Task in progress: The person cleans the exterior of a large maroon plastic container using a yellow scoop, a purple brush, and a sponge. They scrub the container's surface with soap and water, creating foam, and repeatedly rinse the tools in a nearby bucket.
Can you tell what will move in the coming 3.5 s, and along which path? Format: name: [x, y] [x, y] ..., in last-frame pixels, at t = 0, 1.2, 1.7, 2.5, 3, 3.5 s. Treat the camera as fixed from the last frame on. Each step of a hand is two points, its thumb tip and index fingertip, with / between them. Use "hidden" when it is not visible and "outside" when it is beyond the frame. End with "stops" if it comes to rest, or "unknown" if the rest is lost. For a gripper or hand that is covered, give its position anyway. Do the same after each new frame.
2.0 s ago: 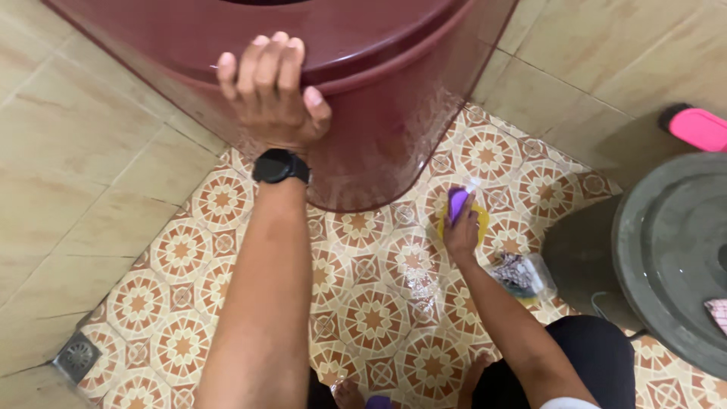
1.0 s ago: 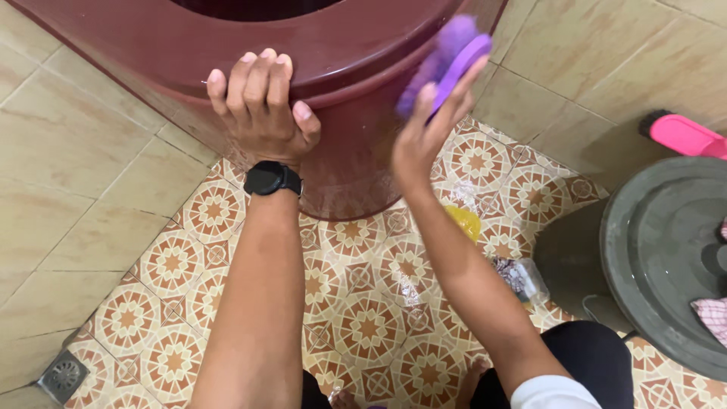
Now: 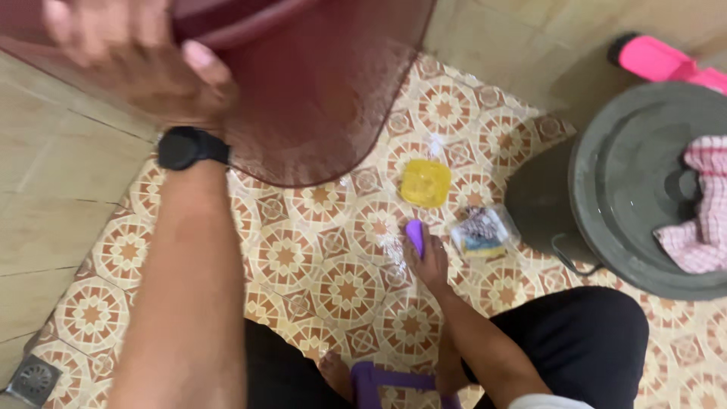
purple scrub brush: [415, 237] [435, 227] [435, 227] [435, 227] hidden hidden
soapy grey-white scrubbing cloth: [482, 225] [480, 221] [474, 229] [373, 52] [324, 26] outside
left hand: [188, 42]/outside [176, 32]/outside [190, 38]/outside [207, 41]/outside [207, 42]/outside [207, 47]/outside
right hand: [414, 247]/[426, 222] [491, 202]/[500, 200] [448, 231]/[467, 216] [403, 73]/[408, 64] [324, 46]/[382, 12] [246, 24]/outside

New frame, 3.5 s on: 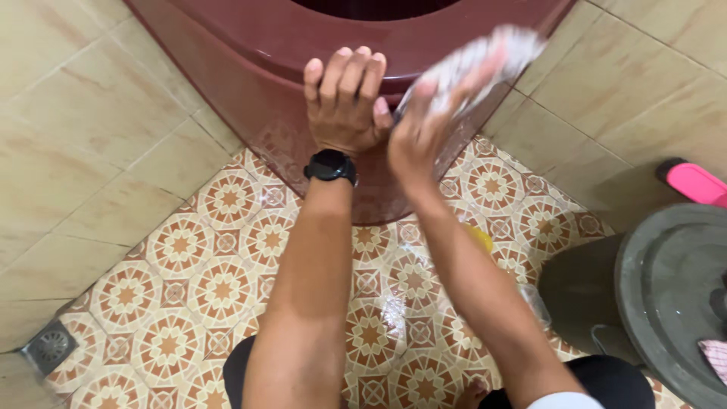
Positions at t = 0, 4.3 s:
soapy grey-white scrubbing cloth: [471, 68] [369, 169]
left hand: [379, 96]/[376, 55] [316, 37]/[310, 40]
right hand: [423, 87]/[472, 61] [388, 199]/[359, 180]

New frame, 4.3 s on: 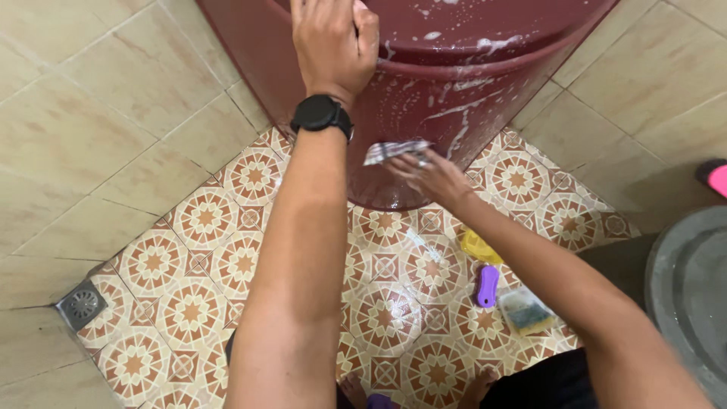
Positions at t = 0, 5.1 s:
soapy grey-white scrubbing cloth: [396, 152] [487, 153]
left hand: [363, 5]/[354, 8] [348, 27]/[341, 12]
right hand: [412, 186]/[384, 164] [485, 150]/[501, 147]

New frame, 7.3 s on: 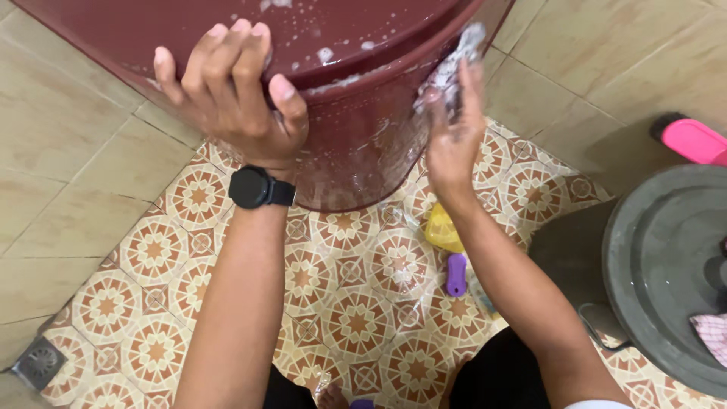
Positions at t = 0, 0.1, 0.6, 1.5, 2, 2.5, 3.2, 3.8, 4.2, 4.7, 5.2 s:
soapy grey-white scrubbing cloth: [454, 68] [463, 61] [430, 104] [427, 149] [458, 87] [478, 20] outside [495, 23] [498, 32] [422, 173] [414, 143]
left hand: [276, 75]/[265, 32] [276, 76]/[266, 34] [275, 73]/[262, 32] [274, 81]/[258, 39] [274, 81]/[258, 41] [279, 78]/[262, 37] [272, 86]/[257, 46] [271, 88]/[257, 52] [272, 83]/[255, 47] [281, 83]/[267, 46] [282, 74]/[266, 25]
right hand: [437, 100]/[455, 73] [452, 85]/[471, 61] [417, 125]/[432, 117] [432, 130]/[424, 133] [455, 91]/[461, 86] [485, 28]/[498, 16] outside [486, 27]/[503, 14] [493, 41]/[501, 32] [422, 157]/[399, 158] [416, 116]/[395, 109]

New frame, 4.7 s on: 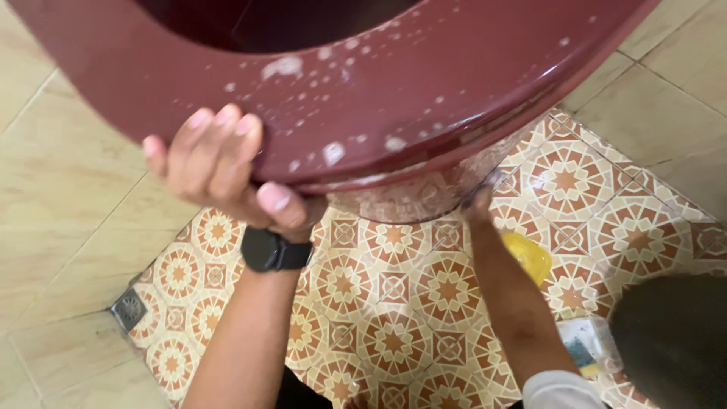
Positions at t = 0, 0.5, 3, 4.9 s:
soapy grey-white scrubbing cloth: [486, 185] [476, 165] [478, 347] [307, 142]
clear plastic tub with sponge: [586, 347] [586, 347] [504, 362] [459, 272]
left hand: [271, 187]/[259, 132] [271, 177]/[255, 111] [296, 145]/[257, 94] [185, 39]/[209, 18]
right hand: [489, 167]/[461, 163] [483, 135]/[458, 123] [468, 334]/[482, 331] [313, 162]/[259, 143]

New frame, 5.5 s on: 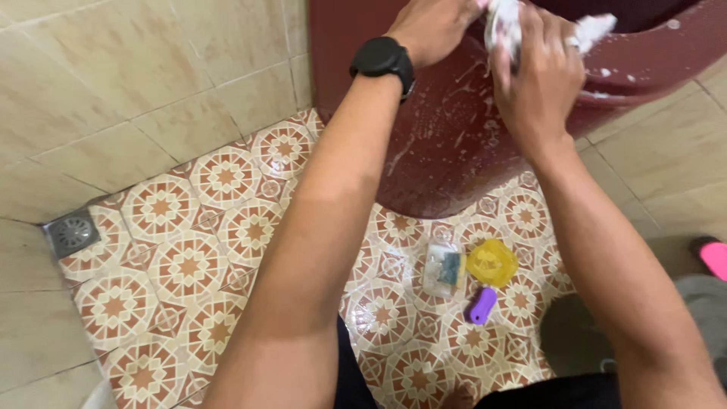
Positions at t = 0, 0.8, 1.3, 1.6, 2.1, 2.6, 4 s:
soapy grey-white scrubbing cloth: [525, 31] [456, 14] [409, 83] [391, 110] [373, 65] [371, 98] [439, 145]
left hand: [480, 2]/[473, 5] [384, 165]/[370, 141] [376, 210]/[371, 187] [369, 216]/[367, 195] [359, 209]/[358, 190] [378, 207]/[377, 183] [372, 205]/[371, 183]
right hand: [514, 53]/[530, 17] [480, 17]/outside [423, 20]/outside [404, 132]/[388, 117] [376, 88]/[352, 53] [376, 116]/[360, 94] [445, 152]/[410, 133]

